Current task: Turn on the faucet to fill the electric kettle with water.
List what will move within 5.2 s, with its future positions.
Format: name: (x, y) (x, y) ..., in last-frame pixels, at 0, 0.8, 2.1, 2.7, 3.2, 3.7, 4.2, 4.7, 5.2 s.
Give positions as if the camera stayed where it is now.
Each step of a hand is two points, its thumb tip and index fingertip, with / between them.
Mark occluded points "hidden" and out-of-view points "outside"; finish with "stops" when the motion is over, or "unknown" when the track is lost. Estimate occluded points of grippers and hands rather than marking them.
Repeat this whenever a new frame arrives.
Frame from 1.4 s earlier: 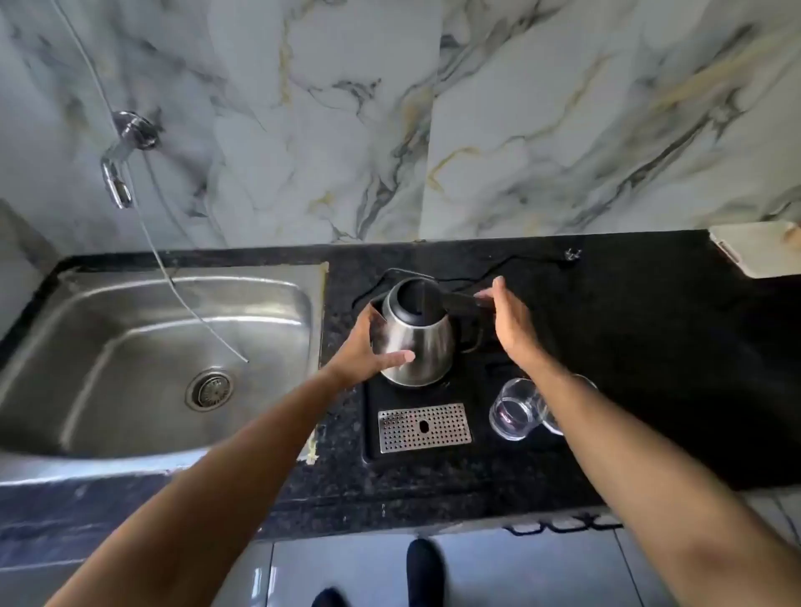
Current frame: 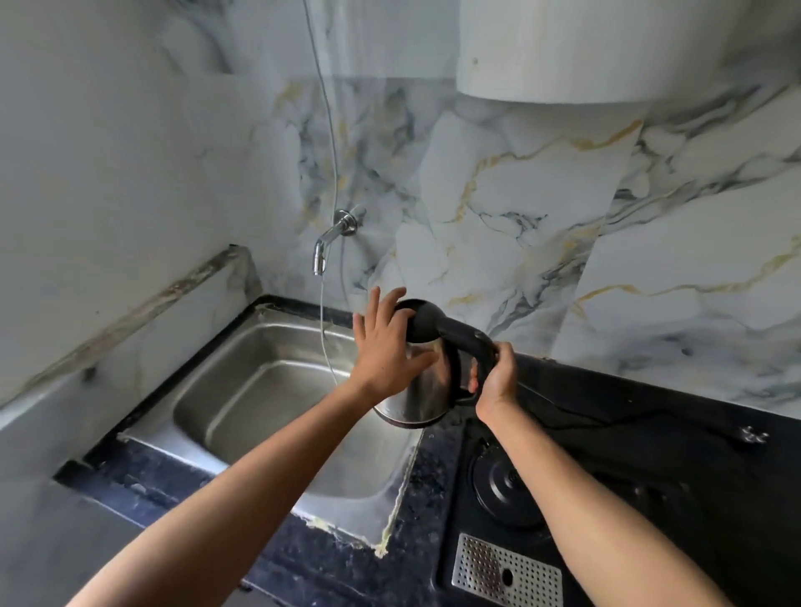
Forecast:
stainless steel electric kettle: (418, 369) (331, 336) (326, 327) (322, 325) stops
left hand: (437, 351)/(414, 314) (322, 244)/(317, 232) (317, 243)/(320, 258) (313, 235)/(320, 257) (297, 216)/(321, 256) (316, 248)/(320, 258) (319, 264)/(318, 259) (325, 262)/(318, 259) (329, 261)/(315, 259)
right hand: (494, 346)/(480, 363) (385, 318)/(373, 333) (371, 308)/(363, 324) (370, 302)/(360, 321) (376, 296)/(358, 320) stops

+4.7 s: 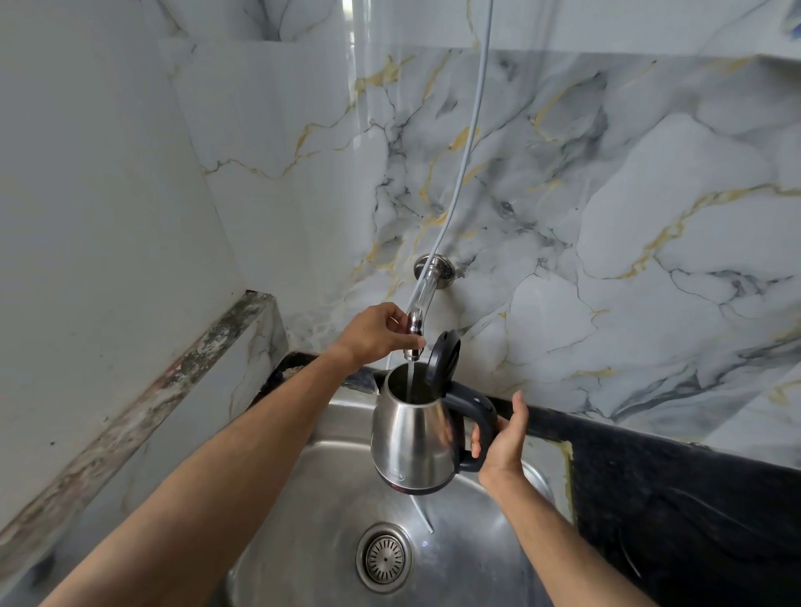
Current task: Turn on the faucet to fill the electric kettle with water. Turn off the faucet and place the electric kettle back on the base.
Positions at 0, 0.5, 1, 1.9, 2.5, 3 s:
stainless steel electric kettle: (416, 434) (419, 438) (477, 492) outside outside outside
left hand: (426, 342)/(407, 332) (433, 341)/(404, 334) (491, 412)/(492, 380) outside outside outside
right hand: (512, 392)/(477, 431) (512, 396)/(480, 434) (591, 449)/(556, 500) outside outside outside

